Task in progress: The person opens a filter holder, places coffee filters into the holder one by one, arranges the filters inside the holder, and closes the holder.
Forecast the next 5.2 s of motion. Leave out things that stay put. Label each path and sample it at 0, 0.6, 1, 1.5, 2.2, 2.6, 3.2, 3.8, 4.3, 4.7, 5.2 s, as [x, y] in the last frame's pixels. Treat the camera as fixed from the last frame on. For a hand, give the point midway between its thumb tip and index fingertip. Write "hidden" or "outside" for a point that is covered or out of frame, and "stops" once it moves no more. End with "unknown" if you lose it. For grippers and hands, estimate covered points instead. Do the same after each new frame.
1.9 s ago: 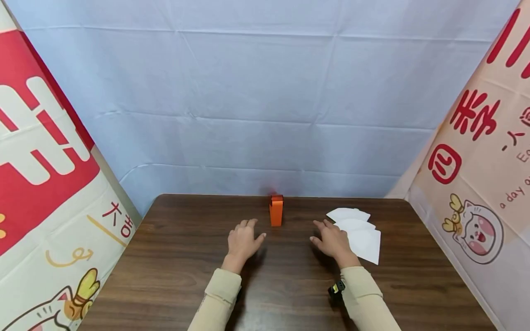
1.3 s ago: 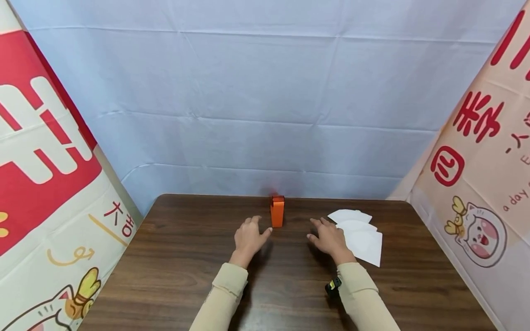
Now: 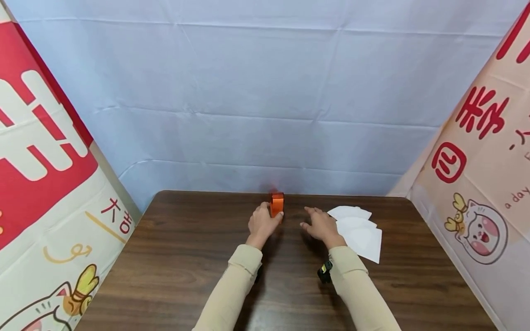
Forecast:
orange filter holder with translucent hinged lid: [277, 205] [278, 203] [278, 202] [276, 201] [271, 197] [268, 201] [268, 208] [268, 214] [268, 217] [267, 221] [269, 227]
left hand: [282, 208] [284, 205] [284, 205] [282, 204] [279, 201] [276, 204] [273, 211] [271, 218] [268, 221] [267, 225] [266, 231]
right hand: [310, 215] [303, 212] [303, 212] [301, 213] [299, 206] [298, 206] [298, 212] [300, 218] [300, 221] [301, 225] [299, 229]

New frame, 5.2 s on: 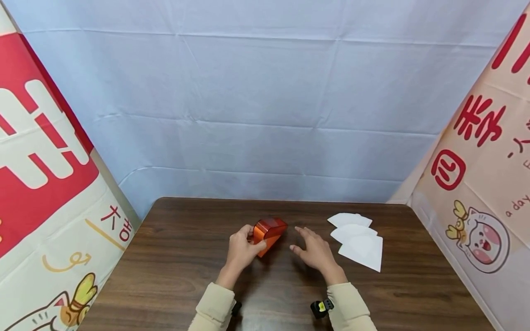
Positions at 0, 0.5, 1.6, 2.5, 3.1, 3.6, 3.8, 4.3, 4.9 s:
orange filter holder with translucent hinged lid: [269, 234] [266, 239] [259, 247] [257, 247] stops
left hand: [266, 238] [262, 241] [251, 248] stops
right hand: [299, 236] [295, 240] [290, 250] [286, 254] [282, 248] [273, 243] [270, 241] [261, 240] [261, 241]

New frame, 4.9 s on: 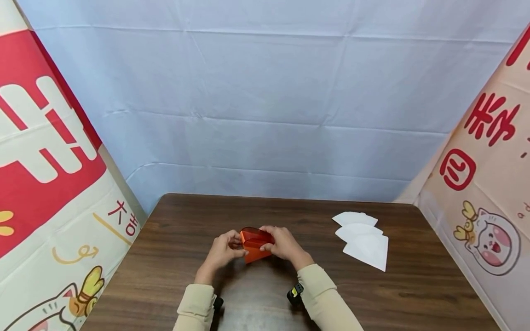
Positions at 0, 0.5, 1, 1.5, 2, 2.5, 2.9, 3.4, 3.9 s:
right hand: [265, 239] [265, 240] [270, 236] [274, 234] [281, 233] [290, 235] [296, 237] [300, 239] [305, 240]

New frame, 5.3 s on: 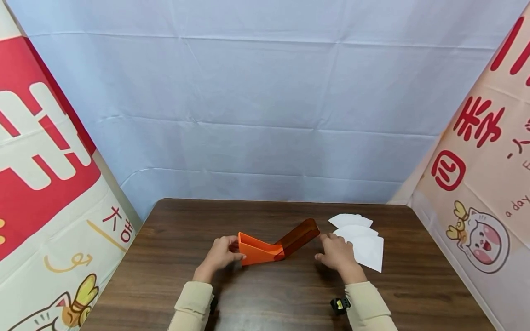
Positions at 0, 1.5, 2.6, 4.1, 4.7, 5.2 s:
white cone-shaped paper coffee filter: [367, 251] [367, 251] [361, 250] [363, 254] [364, 251] [361, 236]
right hand: [322, 245] [352, 243] [361, 240] [367, 241] [368, 240] [369, 229]

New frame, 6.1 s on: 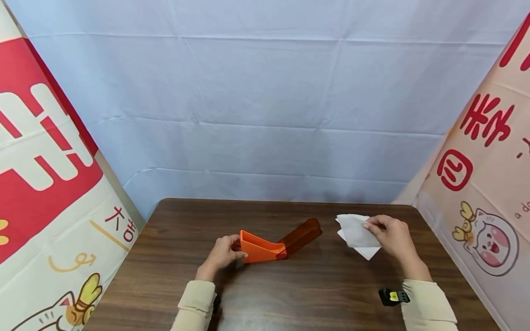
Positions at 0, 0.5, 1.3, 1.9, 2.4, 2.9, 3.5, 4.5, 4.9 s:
white cone-shaped paper coffee filter: [358, 232] [350, 228] [340, 219] [328, 216] [313, 213] [296, 217] [281, 221] [266, 229] [264, 232]
left hand: [254, 248] [253, 247] [249, 242] [248, 235] stops
right hand: [372, 225] [364, 223] [354, 214] [341, 209] [326, 208] [308, 209] [292, 215] [278, 222] [276, 225]

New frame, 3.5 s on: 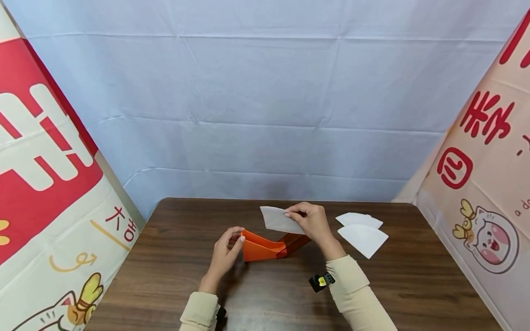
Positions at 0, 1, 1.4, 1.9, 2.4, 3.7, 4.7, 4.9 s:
white cone-shaped paper coffee filter: [281, 220] [266, 228] [264, 231] [262, 233] [260, 236] stops
right hand: [292, 214] [278, 221] [276, 224] [275, 227] [274, 231] [271, 236] [279, 235] [280, 235]

